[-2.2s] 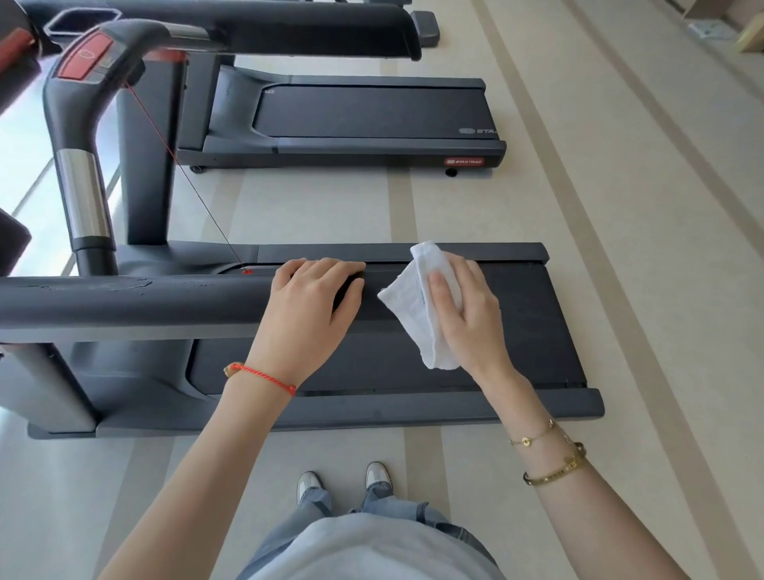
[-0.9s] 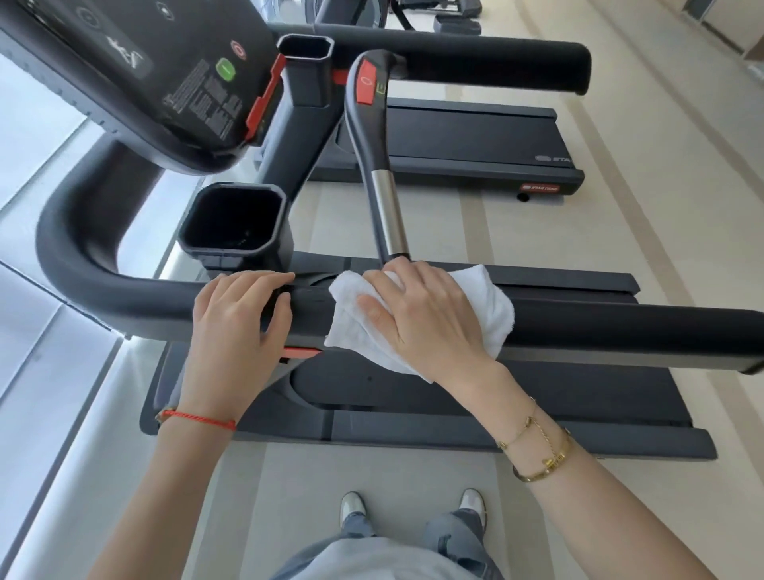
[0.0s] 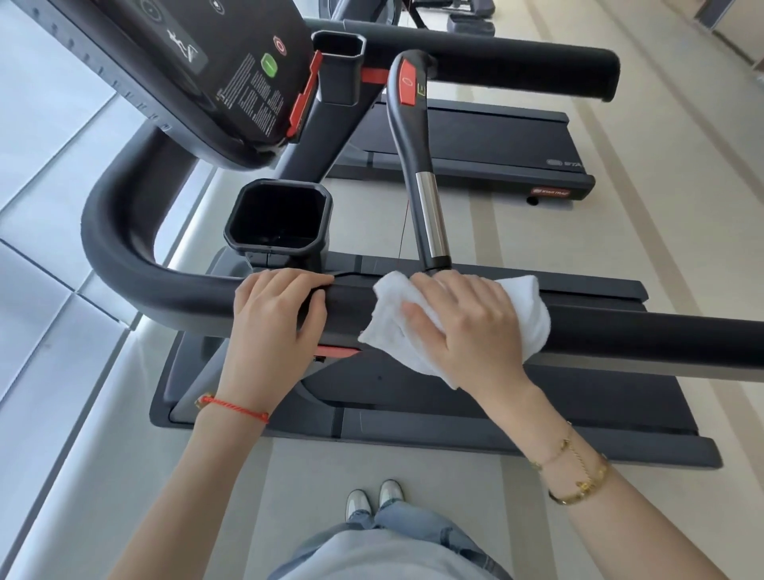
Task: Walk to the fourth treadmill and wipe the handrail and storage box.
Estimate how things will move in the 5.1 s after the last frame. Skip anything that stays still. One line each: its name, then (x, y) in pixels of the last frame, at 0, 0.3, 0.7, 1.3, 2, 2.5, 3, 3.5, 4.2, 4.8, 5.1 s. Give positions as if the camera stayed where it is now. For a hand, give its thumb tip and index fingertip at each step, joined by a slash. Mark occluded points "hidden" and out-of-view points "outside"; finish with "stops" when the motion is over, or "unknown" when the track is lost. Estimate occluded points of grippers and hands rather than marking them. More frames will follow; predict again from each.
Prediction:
white cloth: (451, 323) (448, 322) (340, 307) (303, 302) (345, 311) (497, 324) (623, 334) (721, 344) (754, 349) outside outside
left hand: (313, 294)/(325, 284) (301, 289)/(313, 272) (224, 284)/(239, 274) (199, 273)/(217, 278) (244, 277)/(262, 268) (396, 292)/(406, 289) (540, 300)/(536, 300) (638, 316)/(629, 312) (706, 323)/(690, 318) (718, 330)/(700, 322) (717, 328)/(699, 320)
right hand: (410, 295)/(418, 280) (409, 289)/(415, 283) (302, 267)/(325, 297) (266, 270)/(291, 277) (308, 282)/(326, 270) (477, 290)/(476, 292) (590, 300)/(585, 313) (713, 308)/(695, 313) outside outside outside

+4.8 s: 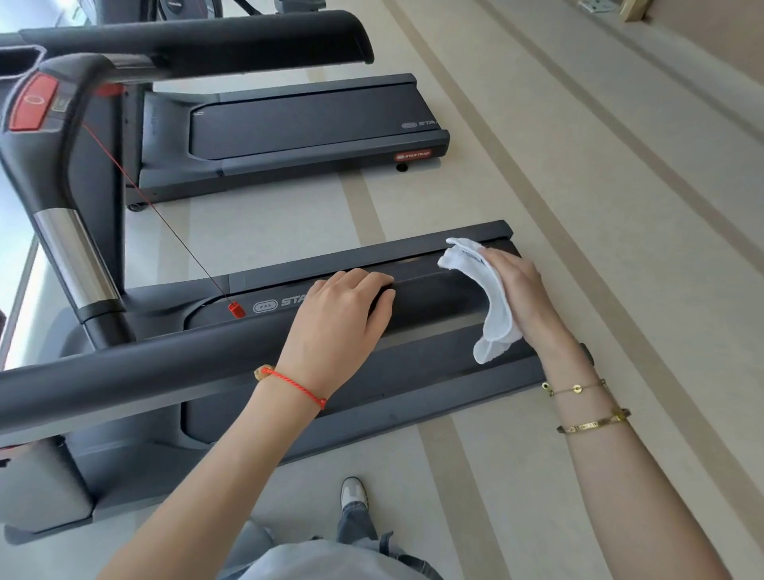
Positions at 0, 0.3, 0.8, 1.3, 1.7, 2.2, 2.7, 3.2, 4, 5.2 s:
white cloth: (489, 295) (456, 295) (428, 299) (323, 323) (195, 352) (24, 390) outside outside outside outside
left hand: (385, 291)/(387, 283) (385, 290)/(387, 282) (350, 297)/(358, 291) (216, 330)/(226, 337) (58, 353)/(84, 353) outside outside outside outside outside
right hand: (474, 250)/(458, 261) (458, 260)/(452, 263) (395, 273)/(399, 276) (270, 304)/(289, 301) (123, 332)/(161, 319) outside/(7, 351) outside outside outside outside

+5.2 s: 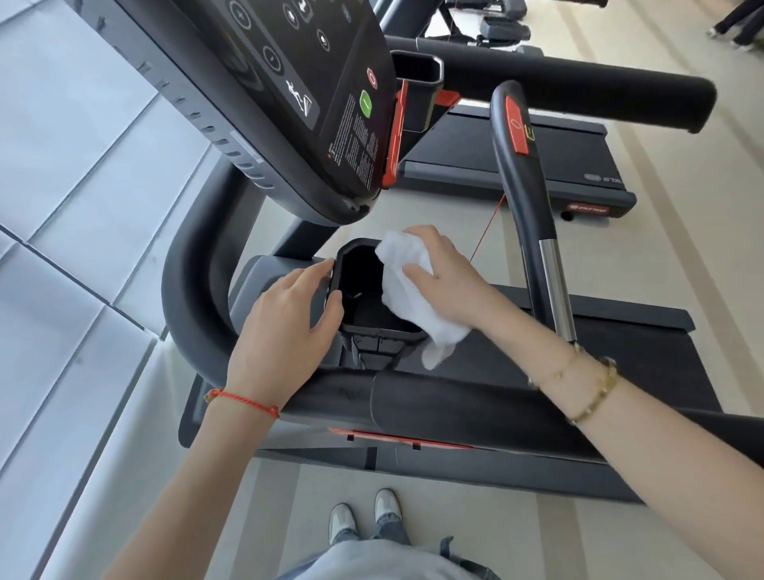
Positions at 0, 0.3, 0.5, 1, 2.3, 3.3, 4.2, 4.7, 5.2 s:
white cloth: (415, 291) (417, 309) (405, 283) (411, 279) (417, 301) (413, 302) (420, 305) (412, 293) (412, 289)
left hand: (335, 293)/(331, 259) (335, 291)/(332, 258) (337, 292)/(334, 259) (334, 290)/(334, 263) (337, 278)/(340, 237) (348, 270)/(348, 236) (348, 271)/(349, 237) (342, 272)/(339, 247) (333, 281)/(335, 255)
right hand: (408, 263)/(405, 230) (415, 288)/(421, 236) (396, 252)/(375, 230) (399, 254)/(376, 236) (410, 268)/(414, 232) (413, 279)/(408, 234) (419, 276)/(431, 242) (405, 255)/(392, 231) (400, 254)/(386, 232)

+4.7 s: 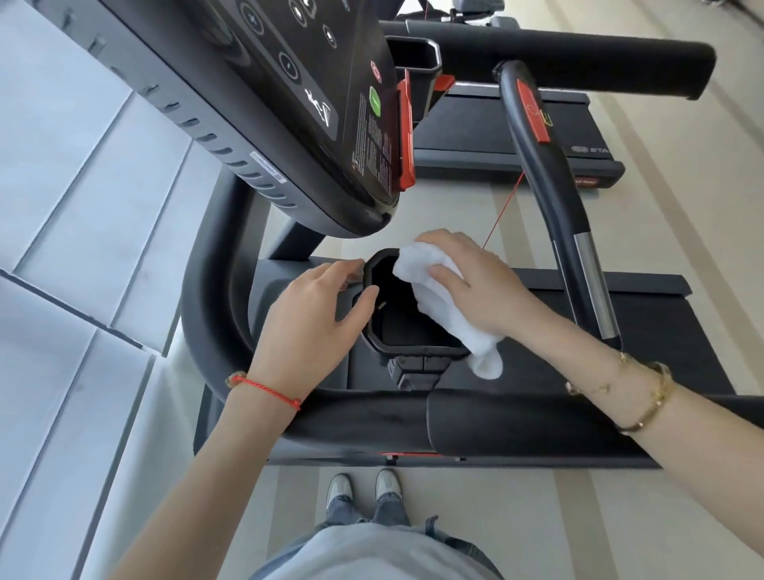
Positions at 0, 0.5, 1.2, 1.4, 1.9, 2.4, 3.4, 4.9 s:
white cloth: (443, 300) (443, 295) (473, 335) (486, 364) (441, 356) (444, 350) (435, 294) (445, 306)
left hand: (373, 288)/(364, 260) (366, 299)/(361, 269) (367, 299)/(364, 265) (360, 296)/(365, 265) (346, 300)/(360, 275) (349, 303)/(361, 276) (377, 298)/(366, 266) (377, 299)/(366, 260)
right hand: (433, 261)/(415, 236) (427, 261)/(409, 238) (479, 302)/(479, 277) (490, 330)/(474, 283) (402, 357)/(406, 338) (407, 355)/(422, 349) (413, 267)/(407, 248) (434, 275)/(414, 242)

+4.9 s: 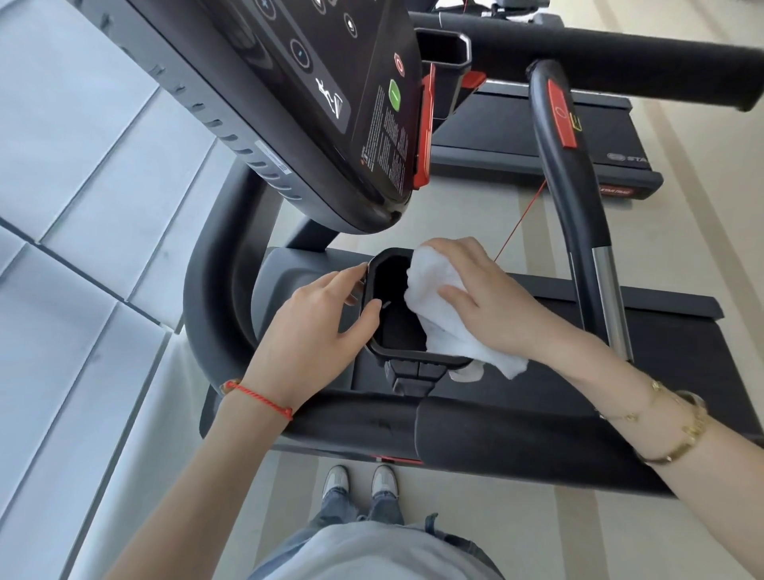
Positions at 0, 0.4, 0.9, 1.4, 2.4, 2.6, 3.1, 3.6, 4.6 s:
white cloth: (450, 312) (451, 320) (454, 322) (438, 298) (449, 310) (428, 297) (453, 311) (454, 314) (448, 303)
left hand: (378, 300)/(372, 259) (377, 301)/(368, 247) (380, 296)/(381, 243) (379, 294)/(373, 253) stops
right hand: (441, 279)/(423, 244) (446, 291)/(450, 241) (451, 296)/(469, 259) (417, 268)/(411, 249) (438, 280)/(427, 243) (403, 257)/(397, 243) (443, 276)/(449, 242) (444, 280)/(461, 261) (434, 271)/(416, 245)

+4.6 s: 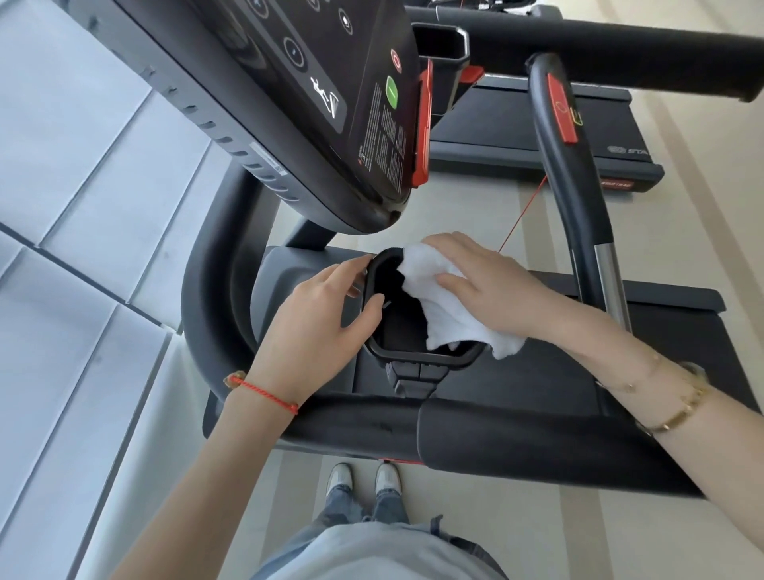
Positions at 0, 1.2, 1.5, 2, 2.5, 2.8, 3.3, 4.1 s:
white cloth: (449, 303) (462, 362) (432, 328) (421, 324) (420, 324) (450, 321) (450, 281) (438, 279)
left hand: (381, 294)/(373, 254) (356, 290)/(367, 260) (348, 287)/(365, 262) (353, 296)/(367, 264) (353, 296)/(367, 261) (358, 294)/(368, 261) (381, 293)/(372, 251) (381, 293)/(376, 251)
right hand: (434, 270)/(415, 245) (467, 345)/(456, 299) (369, 353)/(381, 338) (373, 352)/(406, 354) (372, 356)/(405, 352) (435, 365)/(446, 339) (441, 271)/(453, 233) (428, 263)/(422, 232)

